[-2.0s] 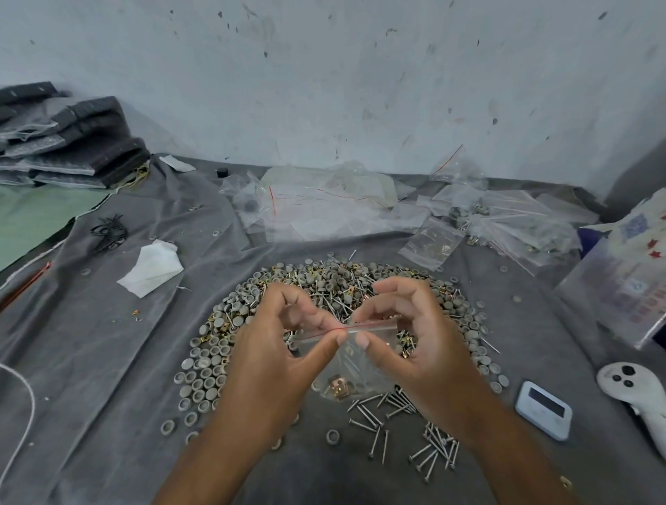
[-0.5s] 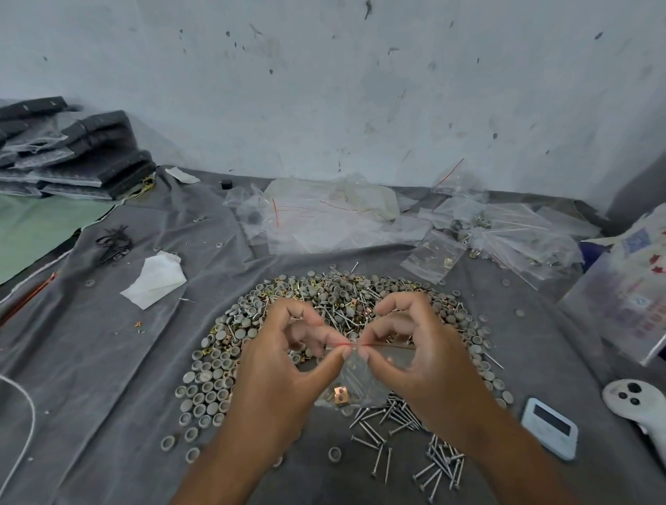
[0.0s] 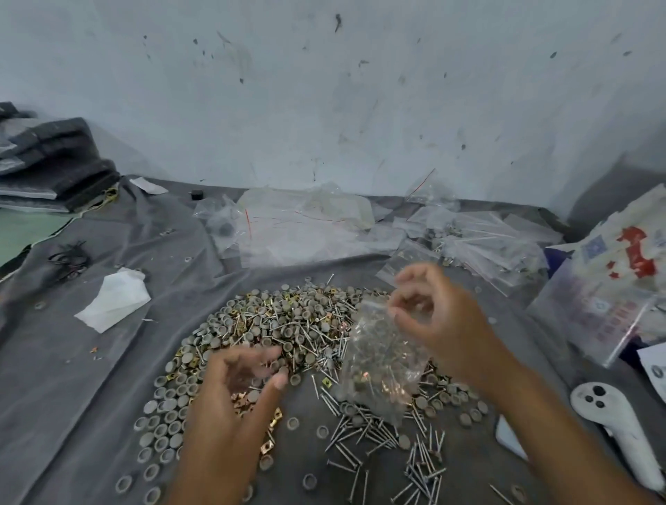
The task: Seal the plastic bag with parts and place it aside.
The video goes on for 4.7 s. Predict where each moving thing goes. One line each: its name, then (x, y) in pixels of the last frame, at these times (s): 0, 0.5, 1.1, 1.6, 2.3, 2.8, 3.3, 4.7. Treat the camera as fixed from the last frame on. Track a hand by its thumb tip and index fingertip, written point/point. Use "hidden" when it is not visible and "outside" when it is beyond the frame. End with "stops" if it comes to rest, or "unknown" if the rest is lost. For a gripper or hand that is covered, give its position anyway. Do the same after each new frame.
small clear zip bag: hidden hidden hidden hidden hidden (304, 414) (316, 433) (307, 373)

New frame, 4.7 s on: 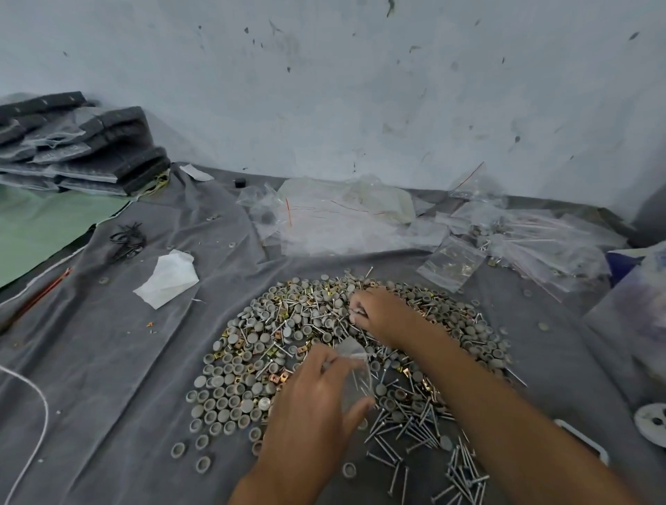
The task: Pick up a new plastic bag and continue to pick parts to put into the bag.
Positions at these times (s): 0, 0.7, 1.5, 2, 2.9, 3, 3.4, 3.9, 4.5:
small clear zip bag: (354, 367) (366, 364) (375, 379) (367, 376) (359, 374) (361, 374) stops
left hand: (378, 412)/(368, 371) (380, 381)/(382, 346) (391, 387)/(387, 350) (378, 386)/(369, 340) (375, 385)/(366, 343) (377, 384)/(369, 343) (379, 386)/(372, 346) (380, 388)/(366, 340) (377, 389)/(366, 340)
right hand: (350, 314)/(353, 312) (409, 326)/(399, 322) (380, 390)/(382, 371) (413, 337)/(407, 329) (364, 378)/(371, 372) (366, 379)/(372, 371) (368, 382)/(365, 377) (380, 410)/(375, 382) (383, 403)/(388, 395)

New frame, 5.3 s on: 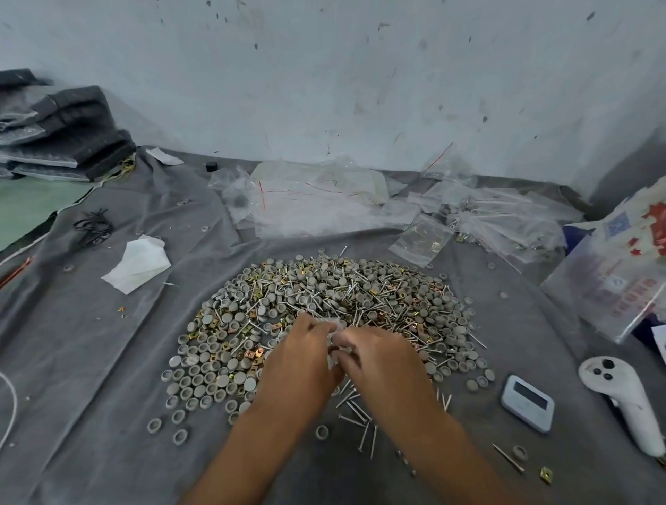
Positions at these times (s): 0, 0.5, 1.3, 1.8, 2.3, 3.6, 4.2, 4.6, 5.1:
small clear zip bag: (333, 342) (331, 344) (334, 341) (338, 341) (334, 337) (305, 347) (332, 343) (348, 371) (320, 329)
left hand: (346, 355)/(340, 315) (342, 353)/(332, 312) (345, 350)/(339, 312) (349, 353)/(340, 312) (354, 377)/(358, 340) (334, 389)/(318, 372) (328, 373)/(310, 365) (335, 368)/(322, 362) (303, 319)/(318, 315)
right hand: (333, 345)/(333, 336) (332, 307)/(328, 286) (335, 354)/(331, 339) (344, 349)/(342, 342) (357, 362)/(344, 355) (334, 389)/(322, 365) (332, 391)/(332, 377) (364, 353)/(346, 355) (390, 332)/(389, 338)

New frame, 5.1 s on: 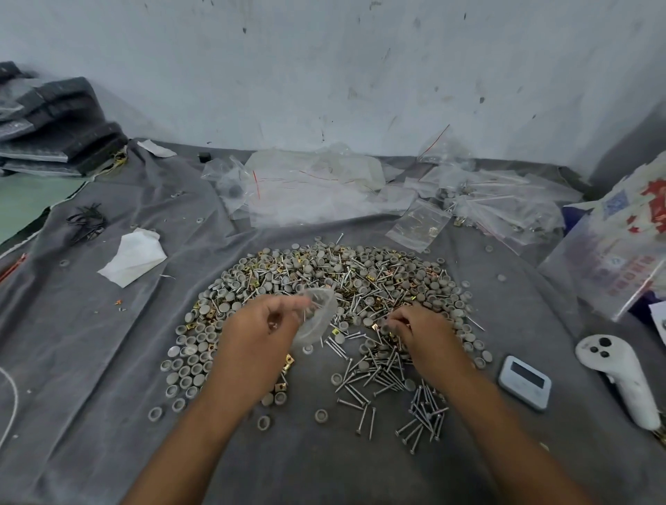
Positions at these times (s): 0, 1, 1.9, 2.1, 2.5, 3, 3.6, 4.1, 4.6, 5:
small clear zip bag: (315, 315) (292, 286) (313, 266) (318, 267) (324, 278) (329, 328) (325, 337) (338, 327) (341, 337) (338, 338)
left hand: (298, 306)/(313, 301) (254, 261)/(280, 256) (270, 226)/(290, 210) (269, 242)/(288, 226) (265, 250)/(288, 249) (328, 337)/(331, 319) (317, 336)/(327, 311) (331, 332)/(340, 301) (329, 348)/(343, 313) (329, 347)/(337, 309)
right hand: (387, 318)/(387, 323) (372, 378)/(371, 371) (334, 321)/(347, 325) (333, 313)/(344, 315) (371, 311)/(366, 310) (340, 294)/(331, 289) (387, 330)/(386, 326) (393, 358)/(388, 346) (387, 365)/(388, 357) (393, 345)/(385, 340)

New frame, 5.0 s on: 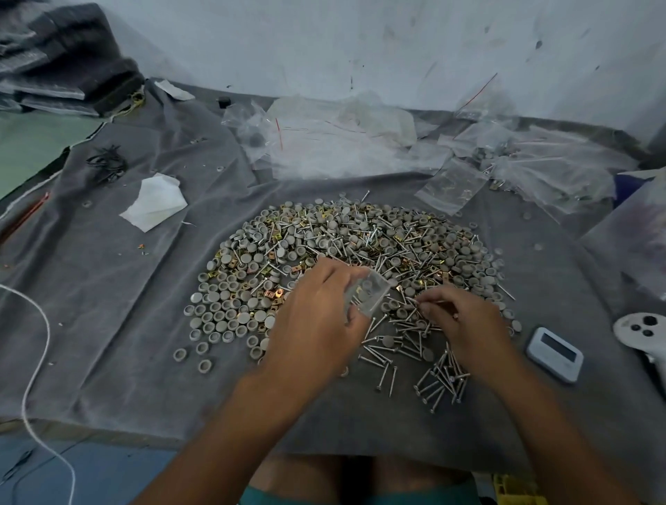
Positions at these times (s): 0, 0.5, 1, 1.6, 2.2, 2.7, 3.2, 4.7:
small clear zip bag: (367, 294) (367, 303) (364, 295) (366, 296) (361, 303) (344, 295) stops
square brass nut: hidden hidden hidden hidden hidden hidden (373, 240) (338, 307)
left hand: (357, 302)/(368, 264) (378, 307)/(378, 271) (369, 307)/(367, 264) (370, 308)/(369, 261) (372, 312)/(373, 273) (350, 313)/(354, 266) (348, 308)/(353, 262) (353, 311)/(356, 268)
right hand: (421, 306)/(414, 301) (375, 302)/(381, 284) (409, 346)/(410, 331) (417, 329)/(415, 330) (364, 304)/(368, 287) (373, 248)/(366, 235) (376, 240)/(370, 238) (374, 254)/(375, 248)

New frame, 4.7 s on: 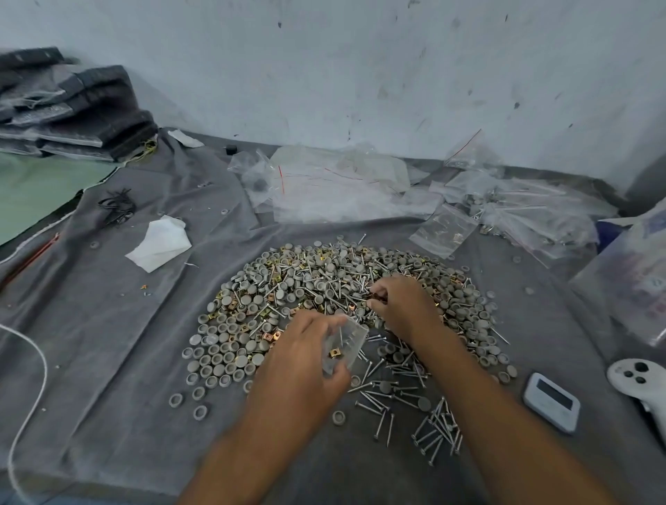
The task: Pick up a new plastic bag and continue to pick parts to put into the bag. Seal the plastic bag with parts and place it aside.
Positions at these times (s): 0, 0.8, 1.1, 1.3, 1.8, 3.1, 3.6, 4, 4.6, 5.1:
small clear zip bag: (344, 344) (341, 345) (336, 348) (335, 345) (339, 344) (337, 343) (336, 343) (327, 348) (332, 338) (351, 330)
left hand: (349, 357)/(352, 314) (353, 354)/(351, 311) (348, 359)/(348, 319) (349, 356)/(347, 320) (347, 361)/(350, 316) (343, 359)/(345, 313) (345, 355)/(345, 312) (341, 359)/(342, 332) (339, 366)/(342, 324) (316, 309)/(308, 287)
right hand: (370, 297)/(371, 291) (356, 327)/(358, 325) (347, 335)/(347, 320) (345, 340)/(345, 318) (397, 290)/(394, 283) (363, 319)/(362, 313) (353, 323)/(353, 320) (333, 346)/(326, 323) (363, 318)/(362, 317) (389, 297)/(393, 290)

